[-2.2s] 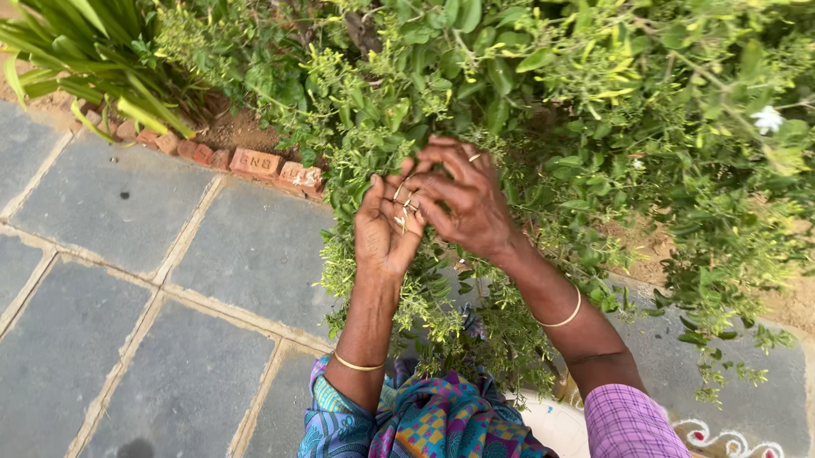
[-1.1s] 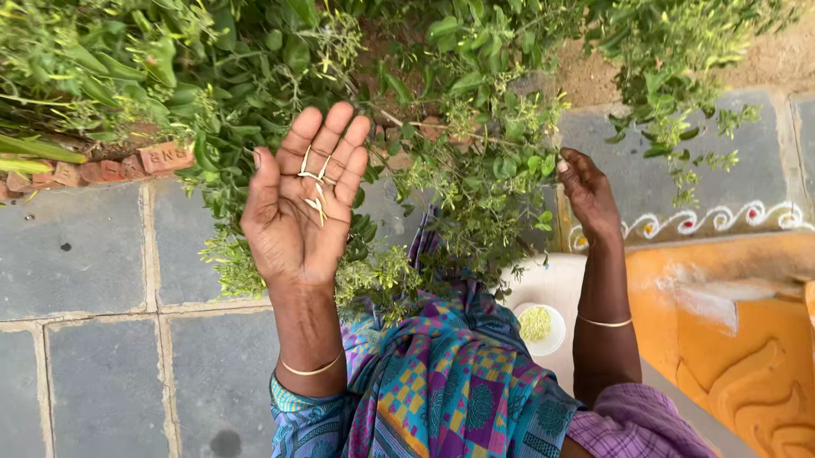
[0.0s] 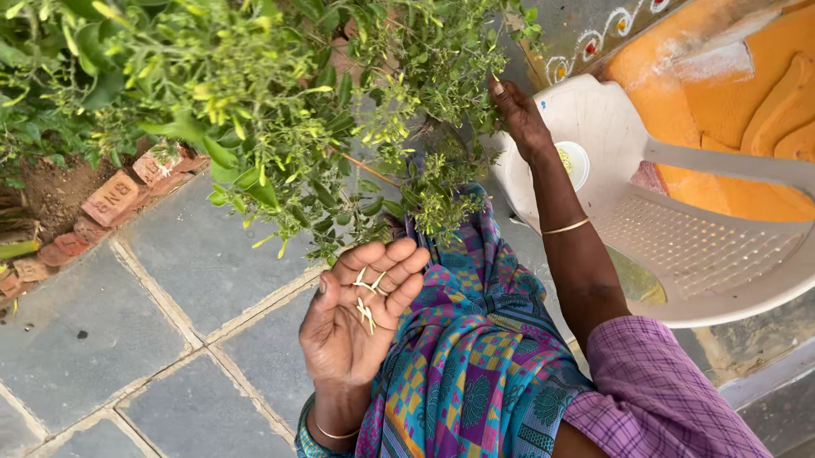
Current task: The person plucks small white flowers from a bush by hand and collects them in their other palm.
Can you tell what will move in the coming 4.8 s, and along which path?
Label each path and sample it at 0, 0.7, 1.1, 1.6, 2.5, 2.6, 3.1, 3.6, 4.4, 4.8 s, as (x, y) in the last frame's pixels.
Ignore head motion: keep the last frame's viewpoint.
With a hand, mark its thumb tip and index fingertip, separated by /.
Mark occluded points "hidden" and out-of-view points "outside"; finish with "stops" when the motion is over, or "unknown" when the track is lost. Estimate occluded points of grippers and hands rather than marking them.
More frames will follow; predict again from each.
handful of white flower buds: (367, 298) (512, 183) (476, 142) (436, 131) outside outside outside outside outside outside
left hand: (322, 277)/(375, 246) (507, 158)/(532, 149) (474, 117)/(499, 112) (431, 108)/(453, 100) outside outside outside outside outside outside
right hand: (497, 85)/(487, 87) (422, 164)/(416, 145) (424, 172)/(415, 162) (414, 146)/(405, 137) outside/(510, 10) outside outside outside outside outside

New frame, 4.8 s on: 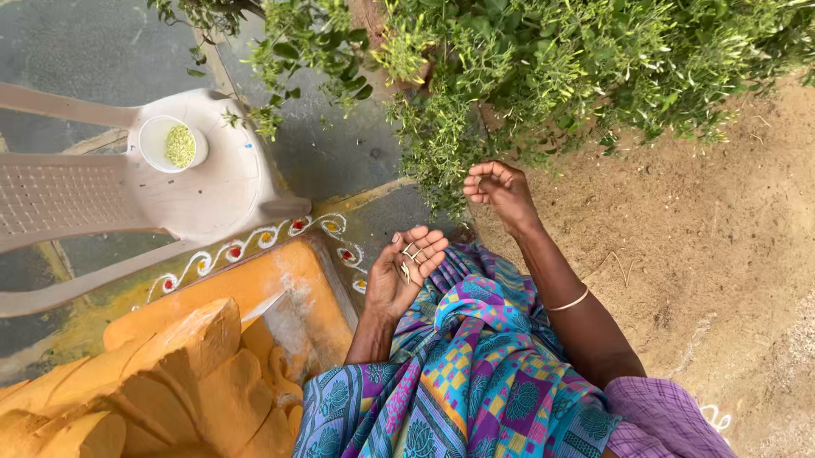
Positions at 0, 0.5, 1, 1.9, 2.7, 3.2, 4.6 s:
handful of white flower buds: (409, 261) (449, 262) (504, 270) (480, 233) (586, 176) (601, 150) (593, 144)
left hand: (397, 235)/(423, 231) (437, 238)/(458, 233) (485, 251)/(503, 240) (464, 215)/(480, 204) (572, 151)/(597, 144) (593, 121)/(615, 116) (585, 119)/(607, 115)
right hand: (476, 176)/(470, 169) (458, 158)/(453, 155) (444, 155)/(439, 161) (436, 142)/(431, 123) (664, 90)/(681, 69) (638, 63)/(644, 57) (650, 96)/(655, 86)

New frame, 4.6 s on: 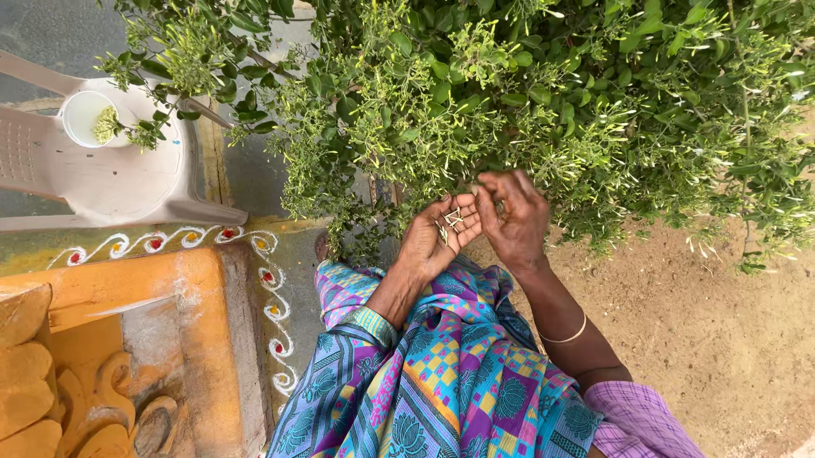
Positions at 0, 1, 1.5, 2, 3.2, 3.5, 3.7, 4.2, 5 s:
handful of white flower buds: (450, 223) (449, 220) (435, 187) (430, 198) (421, 232) (427, 239) (452, 228) (457, 223) (490, 231)
left hand: (445, 196)/(468, 198) (444, 193)/(462, 194) (428, 159)/(458, 156) (426, 176)/(449, 167) (415, 208)/(439, 204) (428, 206)/(449, 205) (450, 199)/(473, 202) (456, 194)/(482, 196) (492, 206)/(514, 210)
right hand: (479, 187)/(483, 178) (466, 193)/(467, 186) (469, 136)/(471, 114) (472, 162)/(475, 156) (431, 161)/(441, 161) (431, 218)/(437, 207) (476, 186)/(486, 176) (551, 31)/(554, 38) (616, 147)/(627, 137)

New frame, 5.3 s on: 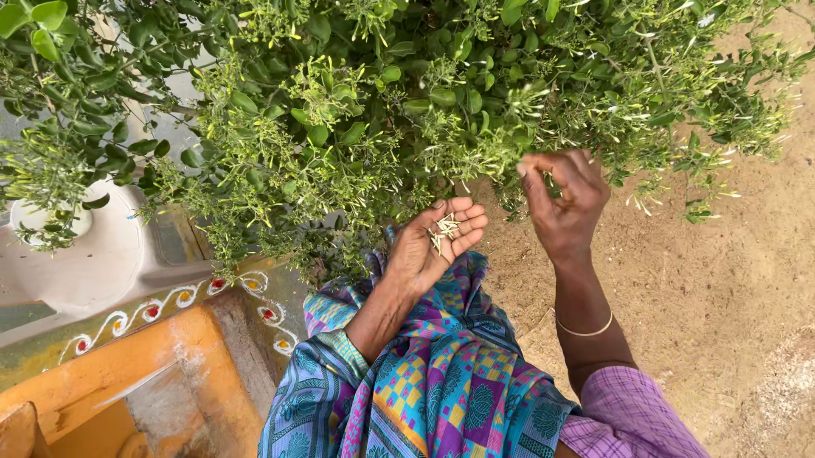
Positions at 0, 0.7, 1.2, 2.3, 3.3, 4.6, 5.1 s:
handful of white flower buds: (443, 230) (464, 230) (469, 225) (467, 230) (485, 228) (436, 228) (433, 221)
left hand: (440, 203)/(467, 202) (461, 202)/(486, 205) (468, 196)/(493, 201) (463, 204)/(486, 207) (483, 200)/(510, 201) (429, 202)/(456, 201) (426, 195)/(454, 193)
right hand: (524, 165)/(526, 166) (513, 109)/(534, 81) (546, 143)/(542, 147) (502, 117)/(508, 96) (509, 232)/(509, 217) (421, 97)/(417, 85) (414, 98)/(415, 84)

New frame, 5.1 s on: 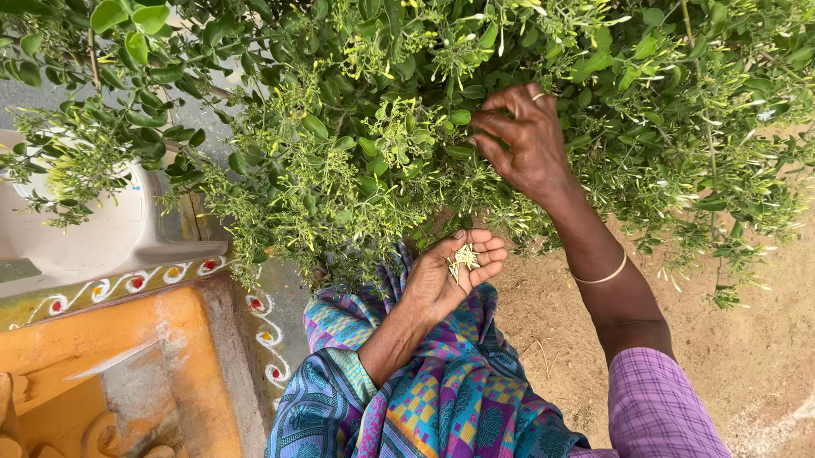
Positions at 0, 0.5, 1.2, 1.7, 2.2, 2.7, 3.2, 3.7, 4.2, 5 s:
left hand: (460, 233)/(487, 236) (443, 228)/(460, 221) (443, 235)/(468, 234) (447, 238)/(473, 237) (447, 242)/(472, 239) (447, 243)/(471, 240) (458, 233)/(482, 232) (454, 233)/(477, 234) (457, 233)/(480, 233) (446, 224)/(466, 222)
right hand: (468, 138)/(473, 125) (459, 233)/(460, 222) (541, 103)/(537, 99) (505, 133)/(506, 124) (501, 140)/(504, 128) (519, 146)/(512, 142) (491, 241)/(480, 233) (548, 100)/(542, 106) (587, 124)/(582, 127) (469, 266)/(458, 250)

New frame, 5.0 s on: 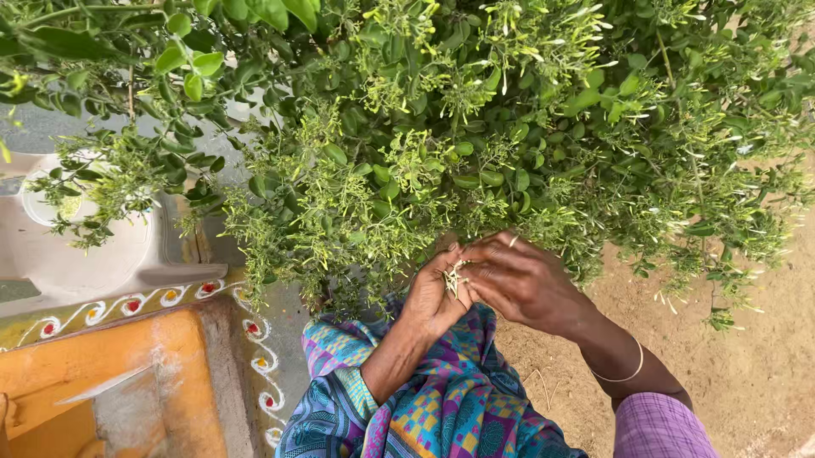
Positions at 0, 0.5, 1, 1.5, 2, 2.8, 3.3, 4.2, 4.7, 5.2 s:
handful of white flower buds: (453, 277) (435, 274) (447, 242) (448, 211) (448, 201) (443, 204) (437, 206) (450, 212) (460, 208) (452, 213)
left hand: (452, 246)/(471, 244) (429, 249)/(456, 247) (441, 207)/(466, 212) (437, 179)/(478, 165) (436, 166)/(478, 153) (433, 179)/(468, 161) (424, 179)/(463, 159) (437, 182)/(477, 169) (450, 178)/(487, 167) (438, 183)/(479, 173)
right hand: (475, 285)/(465, 270) (442, 109)/(439, 113) (458, 239)/(456, 222) (484, 103)/(484, 95) (465, 102)/(473, 74) (471, 137)/(480, 135) (451, 90)/(470, 92) (511, 81)/(519, 89) (500, 146)/(509, 133) (513, 84)/(518, 101)

